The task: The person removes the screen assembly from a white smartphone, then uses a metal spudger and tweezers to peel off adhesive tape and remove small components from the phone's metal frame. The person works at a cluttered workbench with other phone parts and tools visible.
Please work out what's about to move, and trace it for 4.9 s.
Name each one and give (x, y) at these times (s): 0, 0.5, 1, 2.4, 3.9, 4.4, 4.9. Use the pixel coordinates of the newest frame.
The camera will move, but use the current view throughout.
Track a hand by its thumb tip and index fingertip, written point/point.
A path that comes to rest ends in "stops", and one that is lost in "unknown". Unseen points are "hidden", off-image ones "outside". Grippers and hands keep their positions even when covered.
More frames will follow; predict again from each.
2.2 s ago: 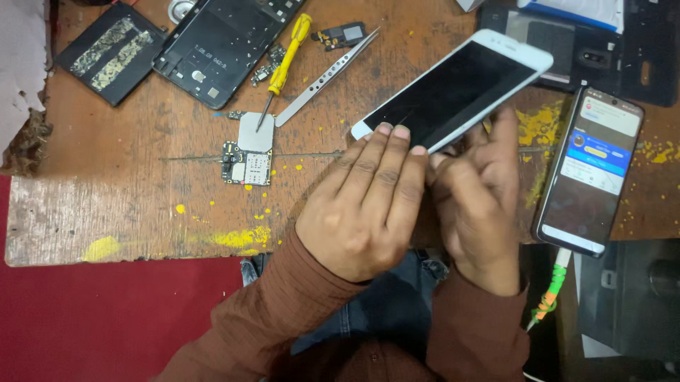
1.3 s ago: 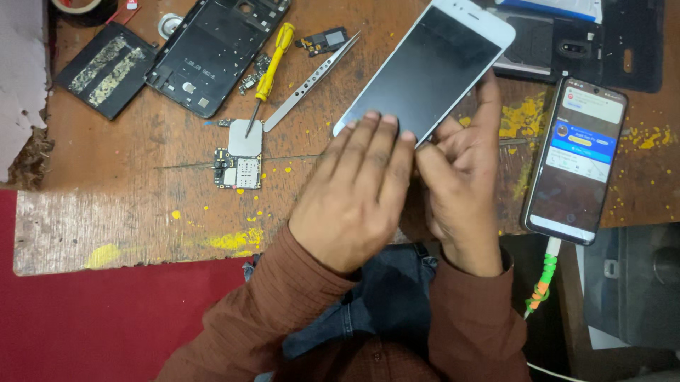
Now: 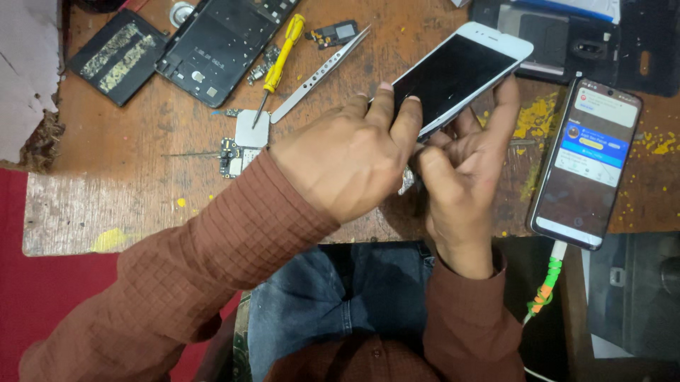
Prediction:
white-bordered phone screen assembly: (446, 85) (451, 94) (446, 86) (433, 97) (432, 98) (421, 107) (413, 116)
perforated metal phone frame: hidden hidden hidden hidden hidden (421, 149) (404, 153)
left hand: (391, 144)/(400, 93) (409, 160)/(411, 104) (411, 161)/(412, 104) (394, 168)/(400, 111) (370, 159)/(416, 109) (375, 165)/(419, 117) (382, 168)/(419, 124)
right hand: (432, 151)/(503, 63) (439, 137)/(533, 65) (445, 129)/(524, 71) (474, 113)/(518, 62) (486, 102)/(510, 54) (483, 94)/(493, 58) (470, 96)/(475, 64)

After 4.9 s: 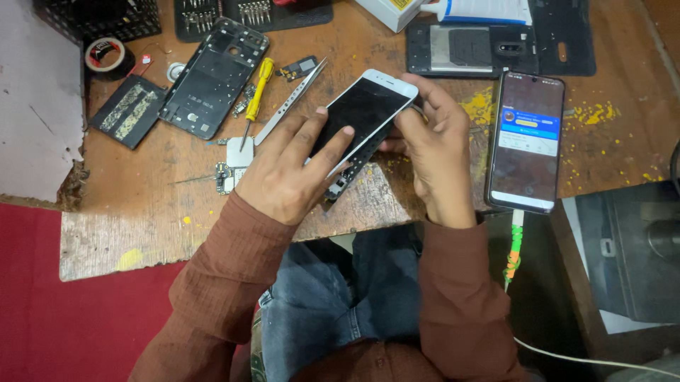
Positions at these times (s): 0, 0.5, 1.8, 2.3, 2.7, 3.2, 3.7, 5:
white-bordered phone screen assembly: (354, 124) (354, 123) (405, 102) (418, 131) (403, 120) (410, 91) (413, 88) (378, 95)
perforated metal phone frame: (361, 157) (363, 154) (407, 153) hidden hidden hidden hidden hidden
left hand: (333, 165)/(347, 125) (342, 160)/(348, 122) (358, 164)/(376, 117) (442, 209)/(388, 79) (418, 172)/(401, 76) (406, 135)/(417, 60) (401, 134)/(415, 66) (403, 129)/(403, 83)
right hand: (399, 103)/(403, 80) (406, 100)/(404, 80) (428, 124)/(397, 81) (442, 150)/(440, 47) (417, 158)/(431, 58) (381, 136)/(433, 51) (375, 136)/(433, 53) (397, 114)/(434, 62)

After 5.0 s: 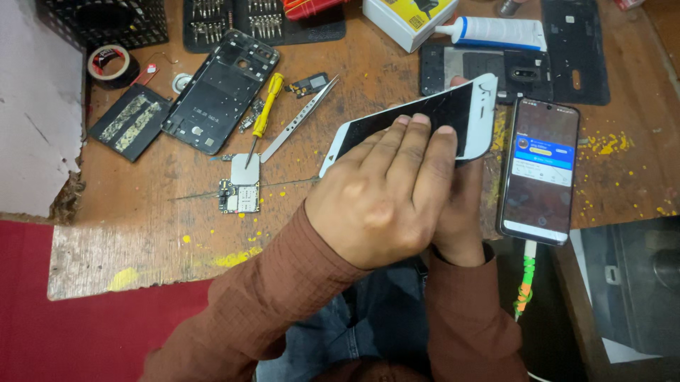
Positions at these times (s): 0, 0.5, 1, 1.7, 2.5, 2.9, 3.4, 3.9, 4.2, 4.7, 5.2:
white-bordered phone screen assembly: (409, 133) (411, 132) (449, 171) (442, 210) (403, 222) (411, 217) (407, 215) (399, 209) (401, 206) (417, 205) (416, 220)
perforated metal phone frame: hidden hidden hidden (411, 161) (400, 180) (379, 182) (382, 183) (366, 174) hidden hidden hidden
left hand: (435, 169)/(438, 122) (445, 168)/(437, 121) (431, 252)/(393, 131) (432, 255)/(392, 194) (450, 225)/(391, 186) (470, 214)/(419, 209) (452, 213)/(409, 221) (446, 213)/(395, 179) (443, 201)/(415, 183) (447, 190)/(411, 176) (440, 226)/(430, 210)
right hand: (420, 146)/(459, 95) (403, 152)/(458, 94) (442, 220)/(473, 89) (602, 238)/(455, 109) (533, 189)/(452, 157) (519, 176)/(465, 177) (503, 177)/(456, 186) (541, 167)/(444, 168) (539, 150)/(442, 159) (573, 167)/(435, 129) (578, 161)/(426, 151)

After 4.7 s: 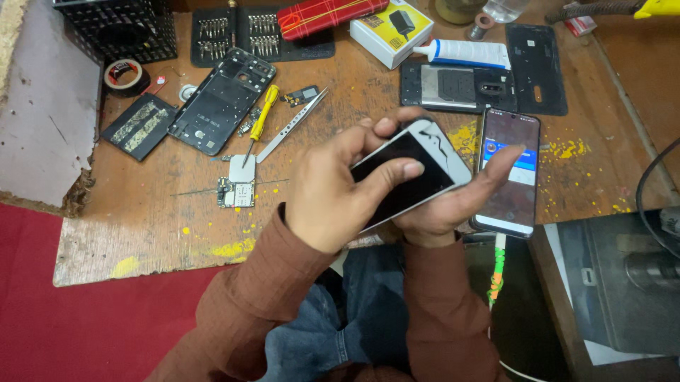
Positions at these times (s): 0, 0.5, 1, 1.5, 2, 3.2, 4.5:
white-bordered phone screen assembly: (391, 185) (392, 202) (378, 181) (386, 211) (376, 221) (154, 284) (138, 158)
perforated metal phone frame: hidden hidden hidden hidden hidden (383, 157) (372, 144)
left hand: (414, 169)/(386, 162) (412, 204)/(405, 195) (393, 170)/(405, 161) (400, 186)/(413, 177) (388, 194)/(401, 189) (118, 282)/(156, 258) (127, 144)/(59, 115)
right hand: (519, 154)/(407, 123) (524, 150)/(398, 141) (505, 129)/(380, 108) (461, 187)/(388, 140) (427, 184)/(401, 163) (424, 142)/(412, 145) (402, 144)/(421, 113)

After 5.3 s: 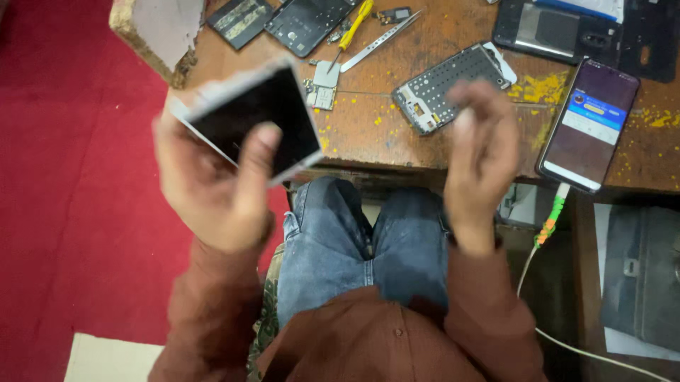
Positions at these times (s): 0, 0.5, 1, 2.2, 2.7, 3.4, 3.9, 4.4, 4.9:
white-bordered phone screen assembly: (251, 122) (395, 357) outside outside outside outside outside outside outside
left hand: (272, 137)/(214, 107) (387, 324)/(394, 279) outside outside outside outside outside outside outside
right hand: (458, 123)/(466, 100) (464, 325)/(417, 276) outside/(448, 374) outside outside outside outside outside outside

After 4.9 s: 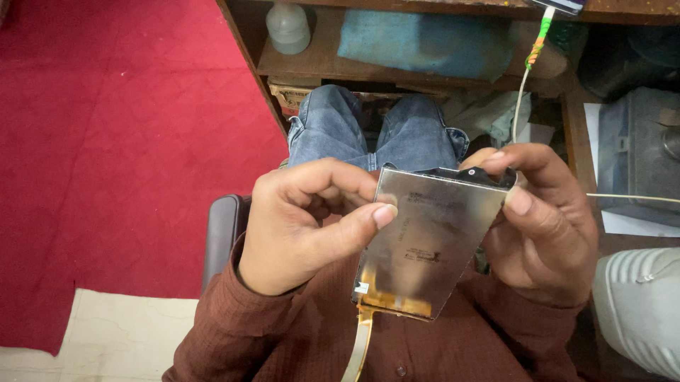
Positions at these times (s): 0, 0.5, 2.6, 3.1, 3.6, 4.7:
white-bordered phone screen assembly: (423, 240) (435, 211) hidden outside outside hidden
left hand: (381, 213)/(381, 201) (391, 218)/(383, 199) outside unknown
right hand: (521, 197)/(497, 171) (524, 183)/(502, 178) (430, 245)/(419, 195) (435, 298)/(421, 228) (508, 174)/(488, 114) (492, 259)/(476, 244)

